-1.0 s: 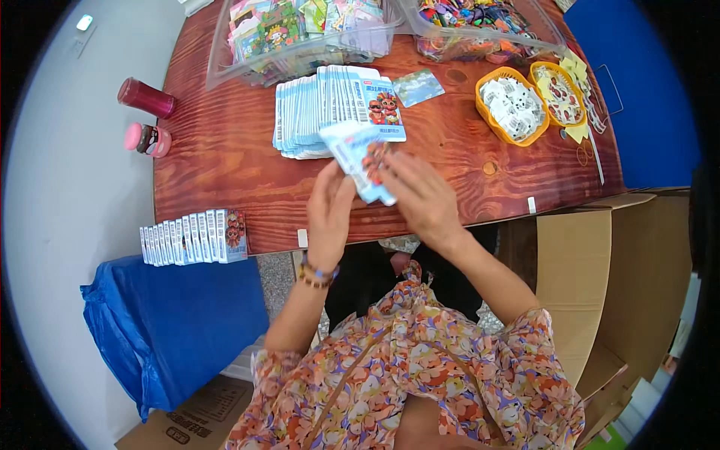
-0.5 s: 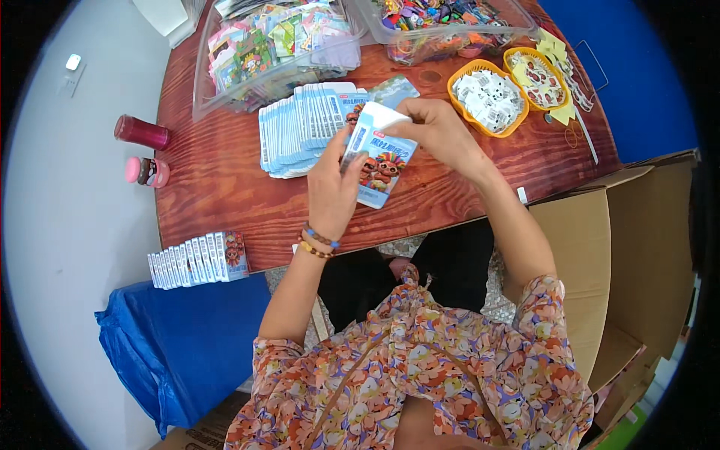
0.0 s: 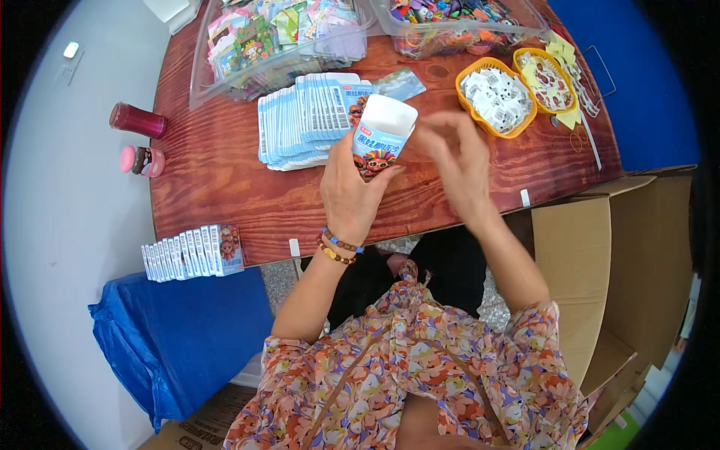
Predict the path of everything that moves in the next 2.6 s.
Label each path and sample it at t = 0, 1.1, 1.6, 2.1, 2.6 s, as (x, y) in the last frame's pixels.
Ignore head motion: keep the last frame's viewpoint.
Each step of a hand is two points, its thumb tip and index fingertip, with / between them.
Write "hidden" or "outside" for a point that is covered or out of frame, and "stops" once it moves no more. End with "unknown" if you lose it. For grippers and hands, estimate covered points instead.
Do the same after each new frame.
light blue cartoon-printed card box: (378, 146) (415, 210) (418, 218) (424, 216) (424, 220)
left hand: (395, 168)/(355, 128) (411, 217)/(399, 171) (413, 220)/(391, 167) (423, 217)/(409, 172) (420, 212)/(412, 185)
right hand: (423, 134)/(429, 114) (438, 161)/(429, 161) (439, 182)/(425, 173) (439, 192)/(427, 170) (436, 192)/(424, 179)

